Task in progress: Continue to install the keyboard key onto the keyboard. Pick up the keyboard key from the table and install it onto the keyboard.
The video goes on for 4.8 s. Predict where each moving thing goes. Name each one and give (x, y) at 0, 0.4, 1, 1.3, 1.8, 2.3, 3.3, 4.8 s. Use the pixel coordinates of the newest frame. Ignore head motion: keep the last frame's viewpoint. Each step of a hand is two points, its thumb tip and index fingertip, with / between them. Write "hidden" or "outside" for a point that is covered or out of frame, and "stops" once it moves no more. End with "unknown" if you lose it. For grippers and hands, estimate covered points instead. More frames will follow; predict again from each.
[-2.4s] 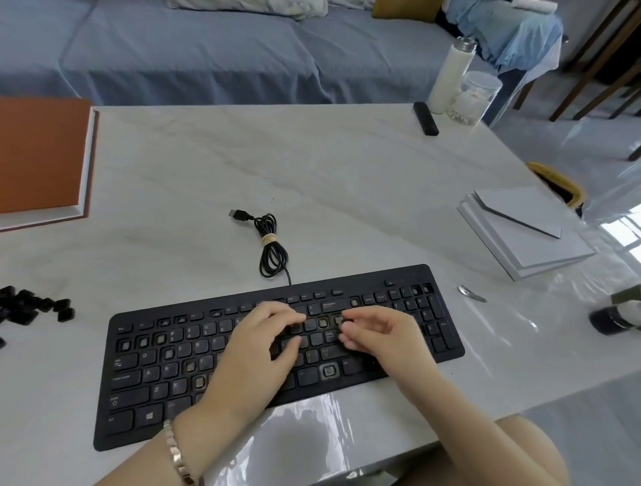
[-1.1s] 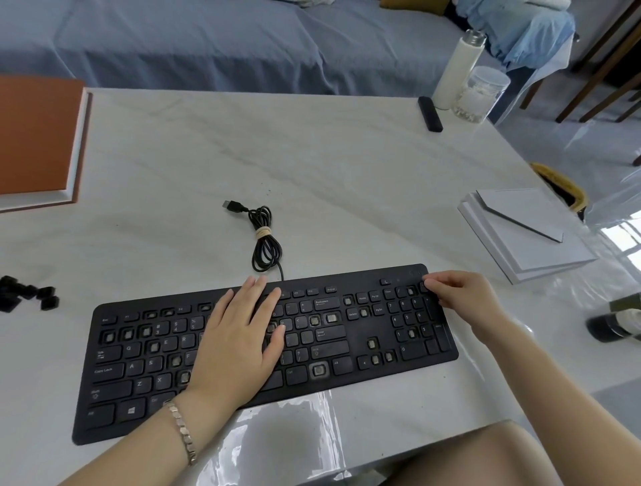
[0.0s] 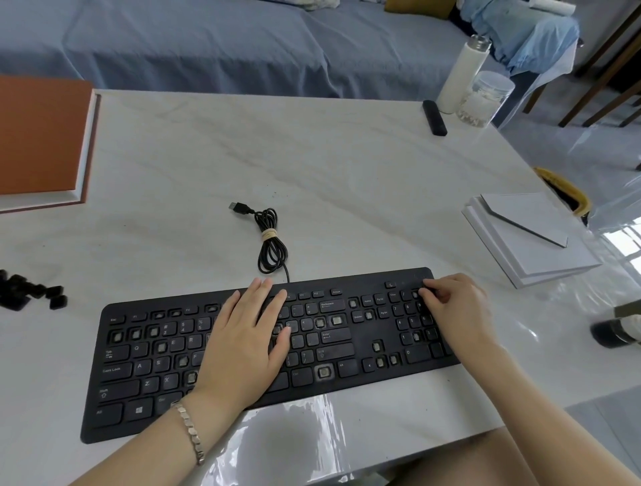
black keycap: (422, 289) (423, 288) (424, 290) (424, 289) (423, 293) (406, 294) hidden (402, 296)
black keycap: hidden hidden hidden hidden hidden hidden (64, 320) (137, 326)
black keycap: hidden hidden hidden hidden hidden outside outside (25, 359)
left hand: (286, 315)/(278, 298) (285, 323)/(278, 298) (285, 323)/(278, 298) (284, 322)/(277, 298) (286, 319)/(278, 298) (284, 327)/(282, 302) outside (80, 358)/(71, 338)
right hand: (424, 287)/(422, 280) (423, 288)/(421, 281) (425, 288)/(426, 283) (425, 285)/(426, 281) (424, 297)/(428, 293) (408, 300)/(407, 302) (55, 315)/(54, 306) (119, 344)/(120, 310)

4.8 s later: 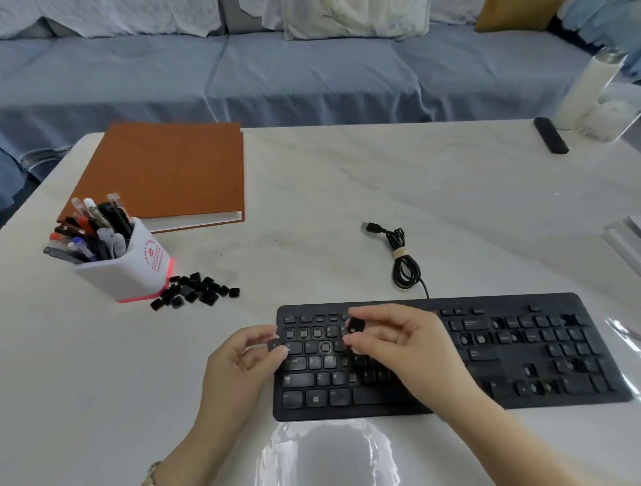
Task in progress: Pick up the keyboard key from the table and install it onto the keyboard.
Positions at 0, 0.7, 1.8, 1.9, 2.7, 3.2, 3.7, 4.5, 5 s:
black keycap: (355, 326) (454, 351) (358, 376) (358, 378) (356, 378) hidden hidden hidden hidden
black keycap: (276, 344) (309, 357) (285, 370) (286, 370) (298, 364) (401, 365) (570, 380) (563, 388) (559, 390)
left hand: (283, 349)/(279, 331) (311, 359)/(315, 344) (295, 369)/(298, 355) (295, 370)/(297, 353) (305, 367)/(300, 345) (389, 366)/(412, 353) (400, 344)/(381, 317) (403, 337)/(378, 318) (403, 337)/(378, 317)
right hand: (340, 340)/(341, 311) (441, 362)/(447, 346) (348, 379)/(345, 361) (347, 380)/(346, 361) (360, 386)/(355, 372) (391, 363)/(390, 355) (552, 384)/(549, 365) (542, 395)/(540, 378) (538, 396)/(535, 370)

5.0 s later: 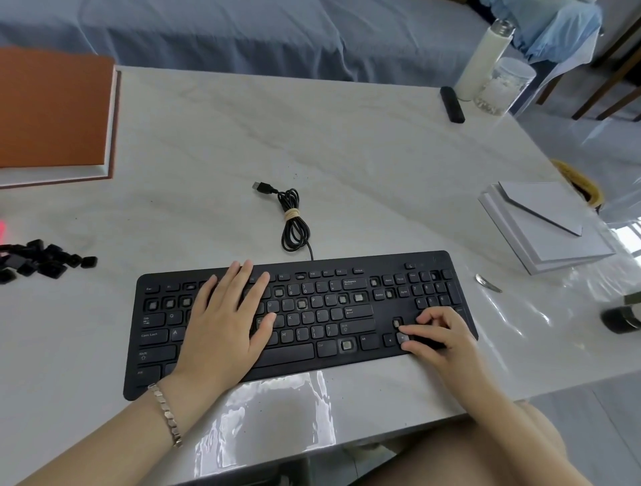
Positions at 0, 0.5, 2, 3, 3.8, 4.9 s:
right hand: (400, 344)/(396, 322) (402, 341)/(399, 313) (395, 334)/(392, 330) (397, 350)/(388, 336) (405, 347)/(397, 335) (402, 349)/(398, 335)

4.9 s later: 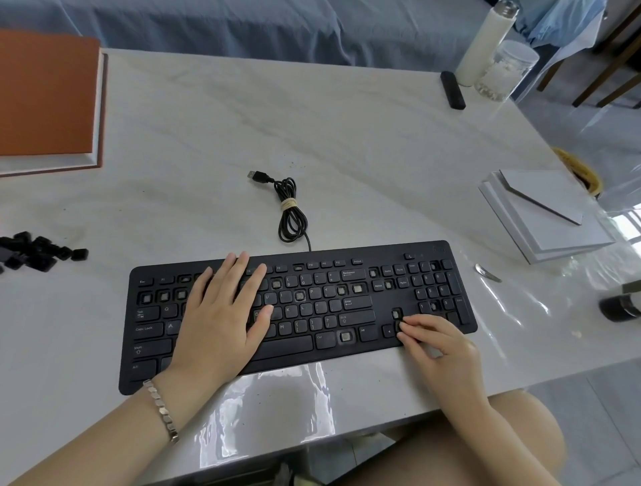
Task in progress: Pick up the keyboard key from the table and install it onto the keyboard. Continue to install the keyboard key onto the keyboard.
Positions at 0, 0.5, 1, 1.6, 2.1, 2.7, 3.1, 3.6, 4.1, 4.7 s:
black keycap: hidden hidden hidden (83, 255) (83, 255) (78, 255) (79, 262) (80, 279) (189, 302) (322, 299)
black keycap: hidden hidden hidden hidden hidden outside outside outside (101, 312) (218, 316)
left hand: (266, 302)/(258, 270) (266, 301)/(257, 269) (264, 301)/(257, 270) (270, 305)/(262, 277) (38, 281)/(47, 249) (10, 295)/(24, 291) outside (16, 313)/(3, 274) (108, 319)/(106, 292) (228, 324)/(223, 310)
right hand: (401, 339)/(397, 326) (408, 335)/(399, 326) (407, 331)/(399, 326) (393, 329)/(388, 327) (140, 280)/(128, 274) (76, 258)/(62, 246) (74, 258)/(60, 249) (79, 284)/(50, 267) (185, 302)/(167, 283) (311, 315)/(307, 292)

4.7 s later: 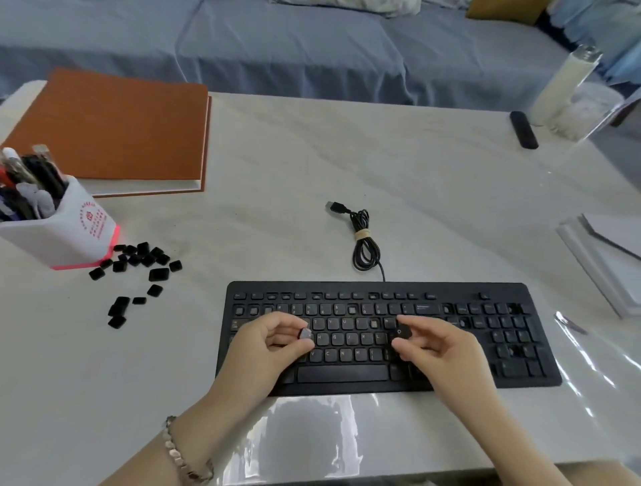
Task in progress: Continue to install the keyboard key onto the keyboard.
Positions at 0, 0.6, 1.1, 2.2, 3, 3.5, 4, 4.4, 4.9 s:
black keycap: (403, 331) (386, 321) (379, 321) (377, 324) hidden hidden hidden hidden hidden
black keycap: (306, 335) (300, 335) (299, 339) (293, 337) (256, 313) (206, 311) (216, 310) (232, 304) (238, 309)
left hand: (313, 343)/(312, 330) (307, 342)/(306, 329) (304, 349)/(304, 335) (300, 349)/(292, 334) (260, 319)/(259, 299) (212, 318)/(208, 296) (223, 318)/(215, 302) (236, 309)/(239, 295) (237, 313)/(244, 295)
right hand: (390, 345)/(392, 322) (376, 329)/(376, 310) (373, 326)/(372, 309) (391, 340)/(375, 323) (325, 311)/(317, 293) (297, 302)/(299, 284) stops

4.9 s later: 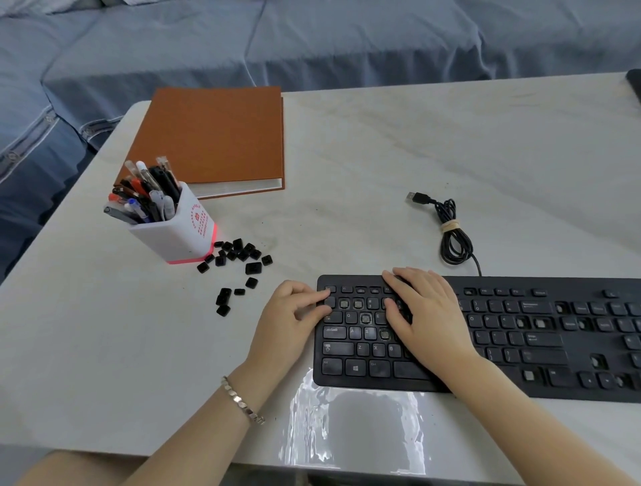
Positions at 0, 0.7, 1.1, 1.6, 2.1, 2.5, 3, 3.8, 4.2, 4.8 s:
left hand: (328, 305)/(334, 288) (326, 302)/(333, 287) (326, 302)/(328, 299) (327, 299)/(332, 297) (329, 302)/(334, 296) (330, 300)/(333, 294) (326, 302)/(333, 292) (331, 295)/(316, 284) (333, 298)/(330, 294) (246, 300)/(244, 276)

